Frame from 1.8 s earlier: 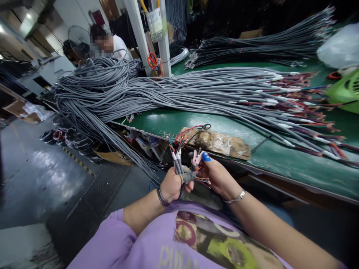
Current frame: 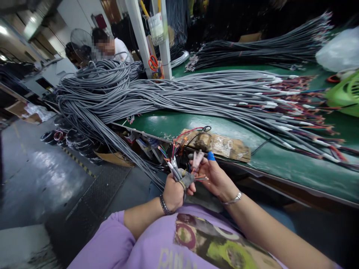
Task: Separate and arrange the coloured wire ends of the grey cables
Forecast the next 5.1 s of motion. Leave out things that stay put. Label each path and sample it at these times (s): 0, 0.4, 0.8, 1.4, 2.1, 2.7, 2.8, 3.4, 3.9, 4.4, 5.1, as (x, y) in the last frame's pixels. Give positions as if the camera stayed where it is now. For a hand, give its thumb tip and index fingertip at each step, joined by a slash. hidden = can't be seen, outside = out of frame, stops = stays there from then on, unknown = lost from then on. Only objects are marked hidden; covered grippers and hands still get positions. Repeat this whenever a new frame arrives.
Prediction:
bunch of grey cables with coloured wire ends: (177, 173) (175, 176) (182, 177) (180, 168) (181, 178) (177, 172) (179, 174) (172, 175) (168, 174) (178, 169) (180, 168)
left hand: (195, 173)/(192, 183) (192, 176)/(189, 186) (199, 183)/(194, 193) (199, 172)/(195, 181) (200, 181)/(195, 190) (193, 174)/(190, 184) (195, 175)/(192, 186) (190, 176)/(186, 184) (184, 173)/(183, 181) (197, 174)/(194, 181) (200, 174)/(194, 182)
right hand: (206, 150)/(193, 158) (193, 174)/(193, 177) (192, 177)/(195, 178) (202, 153)/(194, 161) (194, 175)/(195, 178) (202, 176)/(200, 179) (196, 176)/(198, 181) (186, 174)/(191, 178) (199, 171)/(200, 179) (199, 156)/(199, 164) (203, 152)/(190, 162)

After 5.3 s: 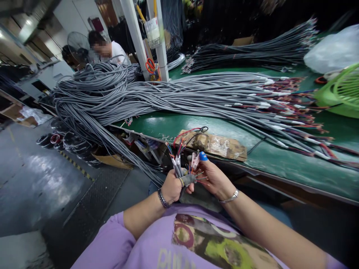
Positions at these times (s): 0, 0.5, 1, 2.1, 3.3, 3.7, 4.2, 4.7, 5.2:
bunch of grey cables with coloured wire ends: (178, 169) (177, 176) (177, 170) (175, 174) (177, 179) (177, 177) (177, 171) (180, 168) (174, 175)
right hand: (201, 152)/(189, 162) (197, 156)/(193, 161) (201, 154)/(196, 165) (201, 153)/(192, 158) (194, 176)/(195, 179) (190, 176)/(193, 180) (199, 157)/(195, 167) (200, 150)/(191, 161) (200, 153)/(193, 159)

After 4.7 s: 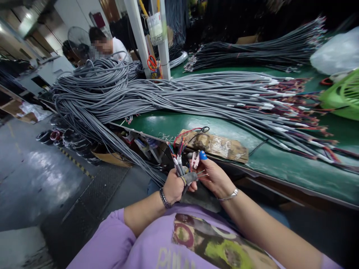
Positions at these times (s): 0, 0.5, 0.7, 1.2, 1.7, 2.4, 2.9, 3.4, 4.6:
bunch of grey cables with coloured wire ends: (179, 168) (174, 175) (172, 172) (176, 173) (173, 174) (176, 172) (177, 177) (174, 173) (169, 174)
left hand: (198, 173)/(194, 180) (192, 175)/(190, 185) (189, 170)/(189, 179) (192, 170)/(192, 182) (188, 171)/(189, 181) (191, 170)/(191, 181) (193, 177)/(191, 188) (189, 174)/(188, 184) (186, 174)/(186, 182)
right hand: (201, 150)/(191, 161) (201, 153)/(193, 159) (201, 153)/(195, 160) (202, 152)/(192, 159) (199, 156)/(193, 162) (201, 151)/(190, 159) (192, 174)/(195, 178) (198, 173)/(195, 175) (200, 164)/(198, 171)

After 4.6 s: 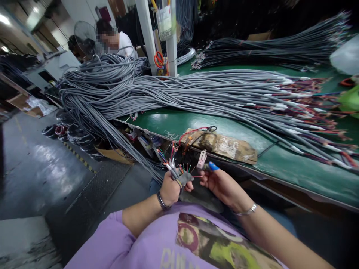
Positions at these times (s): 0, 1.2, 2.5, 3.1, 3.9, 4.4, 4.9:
bunch of grey cables with coloured wire ends: (174, 173) (181, 169) (182, 174) (180, 172) (182, 174) (177, 175) (176, 176)
left hand: (192, 173)/(191, 181) (201, 174)/(197, 181) (199, 173)/(198, 184) (197, 170)/(196, 180) (197, 171)/(197, 182) (192, 173)/(194, 181) (194, 175)/(195, 173)
right hand: (206, 164)/(203, 170) (211, 151)/(198, 159) (210, 151)/(198, 158) (206, 155)/(198, 160) (207, 151)/(198, 156) (198, 174)/(199, 175) (206, 156)/(200, 164)

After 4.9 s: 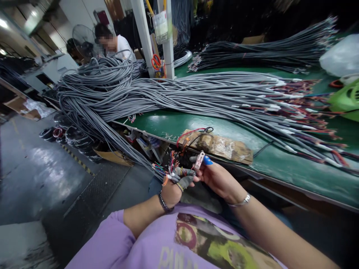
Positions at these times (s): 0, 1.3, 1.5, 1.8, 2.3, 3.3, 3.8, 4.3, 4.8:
bunch of grey cables with coloured wire ends: (174, 178) (178, 177) (171, 170) (174, 180) (181, 200) (163, 205) (163, 184) (174, 177) (185, 186)
left hand: (192, 176)/(193, 174) (196, 176)/(197, 179) (185, 170)/(189, 175) (189, 184)/(189, 187) (187, 212)/(190, 207) (175, 209)/(178, 208) (179, 185)/(181, 181) (191, 178)/(189, 188) (200, 195)/(191, 196)
right hand: (203, 157)/(197, 165) (209, 157)/(200, 165) (207, 166)/(204, 169) (197, 180)/(197, 183) (185, 208)/(191, 215) (186, 220)/(184, 214) (183, 206)/(183, 207) (192, 186)/(193, 189) (191, 184)/(192, 186)

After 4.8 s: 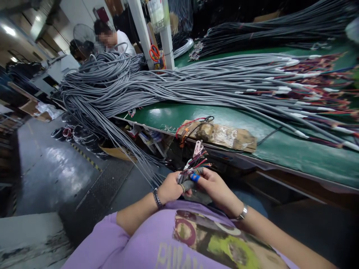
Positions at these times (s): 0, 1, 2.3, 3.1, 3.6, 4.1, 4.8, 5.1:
bunch of grey cables with coloured wire ends: (184, 176) (176, 173) (177, 167) (169, 169) (168, 162) (181, 156) stops
left hand: (199, 184)/(191, 186) (192, 177)/(186, 187) (192, 167)/(189, 177) (184, 166)/(183, 176) (184, 167)/(181, 172) (193, 166)/(190, 171) stops
right hand: (190, 174)/(192, 177) (197, 163)/(201, 168) (196, 162)/(196, 170) (188, 173)/(192, 179) (203, 160)/(200, 166) (207, 144)/(206, 155) (204, 141)/(195, 153) (201, 139)/(194, 149)

